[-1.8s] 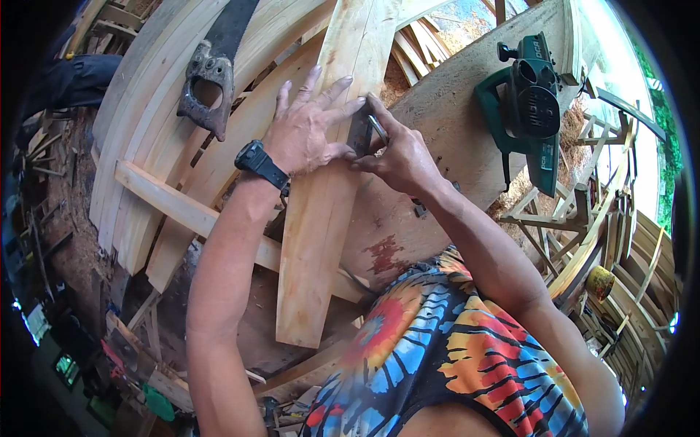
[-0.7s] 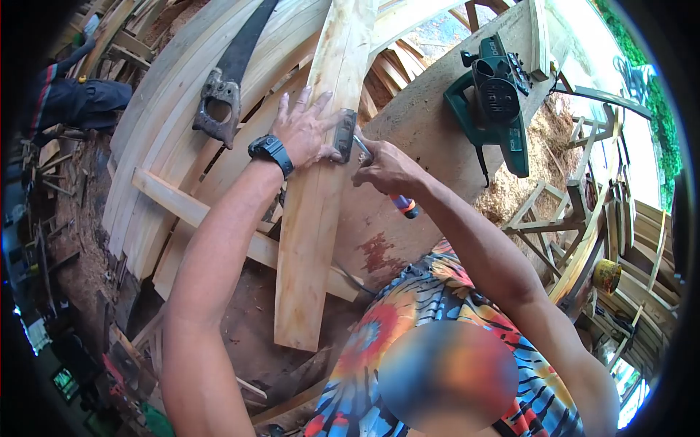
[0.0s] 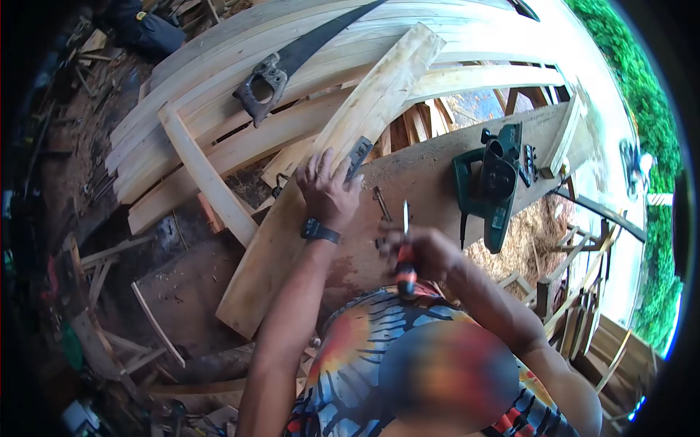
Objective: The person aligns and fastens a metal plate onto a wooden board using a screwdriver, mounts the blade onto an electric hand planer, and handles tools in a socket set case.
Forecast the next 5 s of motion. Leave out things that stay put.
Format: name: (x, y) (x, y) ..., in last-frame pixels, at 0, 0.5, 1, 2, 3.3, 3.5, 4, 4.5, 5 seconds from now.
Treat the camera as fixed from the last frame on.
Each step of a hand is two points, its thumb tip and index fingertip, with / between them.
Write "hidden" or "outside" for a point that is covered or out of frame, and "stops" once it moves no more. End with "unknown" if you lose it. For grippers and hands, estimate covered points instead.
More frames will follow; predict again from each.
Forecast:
orange-handled screwdriver: (406, 251) (415, 227) (405, 156) (370, 133) (371, 136) (364, 136) stops
left hand: (358, 178)/(346, 160) (360, 165)/(349, 155) stops
right hand: (398, 237)/(381, 229) (411, 247)/(405, 219) (424, 176)/(414, 146) (382, 130)/(380, 109) (397, 130)/(385, 113) (398, 128)/(367, 113) (399, 125)/(363, 124) (376, 128)/(383, 111) (372, 132)/(383, 115)

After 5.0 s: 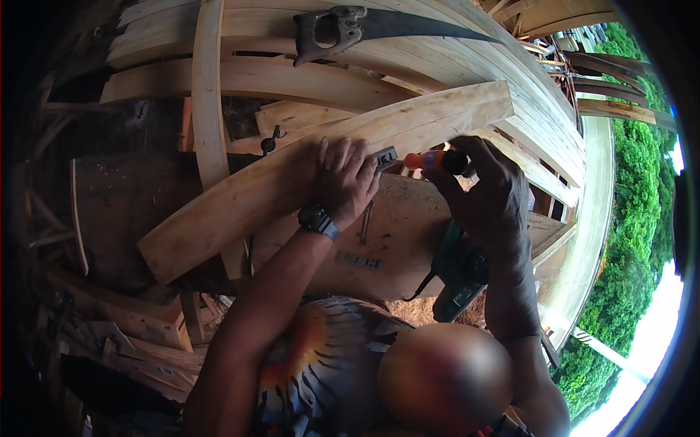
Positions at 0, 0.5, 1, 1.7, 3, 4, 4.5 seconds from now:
orange-handled screwdriver: (420, 161) (421, 161) (421, 164) (424, 162) (401, 180) (392, 176) (387, 176)
left hand: (375, 174)/(371, 161) (375, 174)/(371, 161) (374, 174)/(371, 161) (374, 173)/(371, 162) (361, 182)/(354, 167) stops
right hand: (431, 167)/(453, 159) (428, 166)/(446, 152) (433, 177)/(447, 156) (434, 174)/(453, 158) (413, 198)/(431, 173) (400, 185)/(407, 160) (396, 194)/(405, 159)

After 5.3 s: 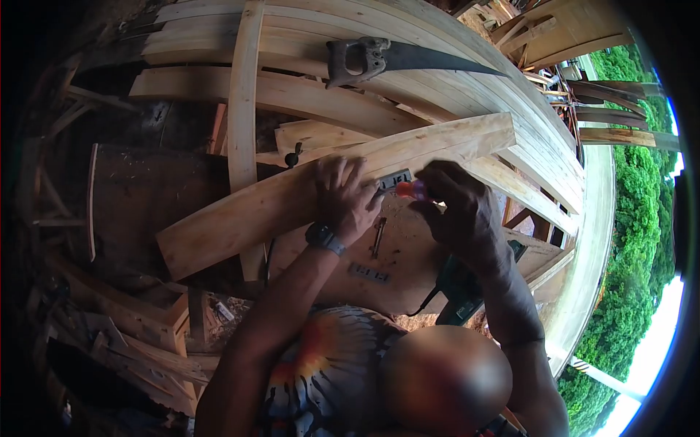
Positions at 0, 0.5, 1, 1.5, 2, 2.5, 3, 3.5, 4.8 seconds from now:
orange-handled screwdriver: (409, 189) (406, 189) (453, 238) (445, 223) (425, 203) (421, 204) (417, 206) (427, 203) (434, 196)
right hand: (412, 200)/(423, 180) (410, 200)/(425, 182) (477, 253)/(497, 243) (450, 232)/(468, 214) (434, 204)/(444, 189) (433, 207)/(437, 188) (431, 209)/(425, 186) (446, 206)/(450, 182) (453, 193)/(443, 178)

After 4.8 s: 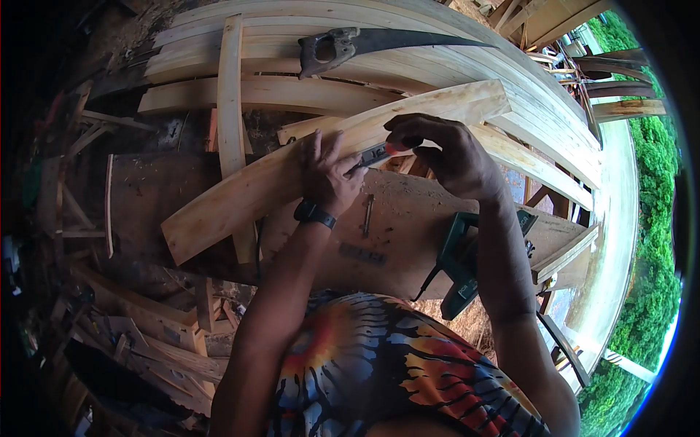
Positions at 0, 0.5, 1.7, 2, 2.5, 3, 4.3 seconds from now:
orange-handled screwdriver: (392, 149) (397, 144) (359, 269) (333, 261) (323, 250) (311, 247) (309, 246)
slotted metal planer blade plate: (372, 156) (373, 155) (319, 217) (288, 214) (277, 206) stops
left hand: (362, 170)/(358, 155) (363, 170)/(357, 155) (300, 223)/(304, 212) (269, 231)/(270, 223) (260, 224)/(249, 209) stops
right hand: (415, 145)/(396, 128) (412, 135)/(401, 123) (341, 207)/(330, 215) (307, 212)/(303, 215) (298, 205)/(302, 210) (290, 199)/(300, 205) (289, 199)/(299, 205)

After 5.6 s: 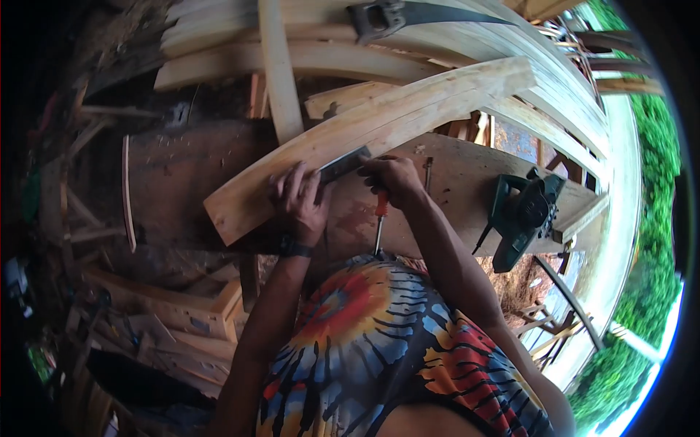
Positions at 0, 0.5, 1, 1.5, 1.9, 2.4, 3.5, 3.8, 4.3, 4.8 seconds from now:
orange-handled screwdriver: (382, 209) (421, 211) (448, 199) (448, 212) (451, 229) hidden (396, 233) (354, 232) (369, 229) (370, 219)
slotted metal planer blade plate: (343, 165) (404, 164) (456, 158) (456, 161) (462, 170) stops
slotted metal planer blade plate: hidden hidden (436, 222) (436, 222) (436, 222) (429, 216) (368, 173) (348, 168) (347, 168) (345, 163)
small metal T-handle socket wrench: (428, 175) (428, 175) (428, 175) (425, 166) (423, 166) (418, 173) (298, 196) (287, 200) (328, 218) (330, 212)
left hand: (326, 187)/(316, 170) (371, 197)/(368, 179) (428, 191)/(423, 186) (430, 179)/(416, 171) (428, 177)/(414, 172) (421, 173)/(407, 176) (297, 197)/(293, 186) (288, 207)/(287, 202) (316, 221)/(317, 215) (316, 219)/(318, 213)
right hand: (361, 157)/(362, 170) (432, 159)/(425, 159) (475, 166)/(469, 167) (473, 175)/(464, 176) (474, 186)/(464, 186) (448, 223)/(447, 214) (368, 191)/(369, 190) (334, 181)/(334, 188) (355, 173)/(352, 180) (350, 167)/(350, 179)

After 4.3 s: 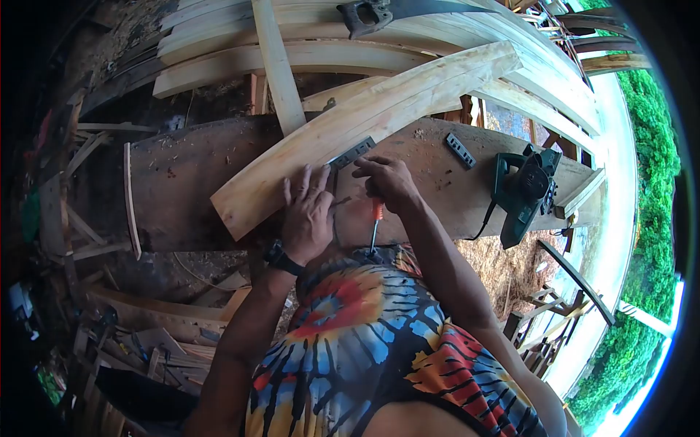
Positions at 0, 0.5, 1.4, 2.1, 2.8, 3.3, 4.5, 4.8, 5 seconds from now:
orange-handled screwdriver: (377, 212) (378, 202) (392, 213) (399, 207) (404, 208) (392, 199) (390, 194) (412, 201) (448, 204)
small metal T-handle socket wrench: (337, 203) (339, 197) (321, 161) (326, 174) (348, 166) (356, 156) (355, 157) (360, 156) (368, 159)
left hand: (325, 208)/(326, 202) (325, 207)/(327, 200) (323, 165)/(324, 162) (325, 180)/(320, 172) (326, 173)/(329, 167) (333, 176)/(339, 168) (340, 169)/(335, 161) (340, 166)/(335, 162) (384, 191)/(380, 184)
right hand: (359, 158)/(356, 166) (354, 152)/(355, 166) (355, 181)/(352, 178) (368, 169)/(367, 169) (367, 171)/(369, 170) (372, 149)/(375, 150) (369, 146)/(377, 151) (399, 153)/(405, 151) (463, 171)/(464, 166)

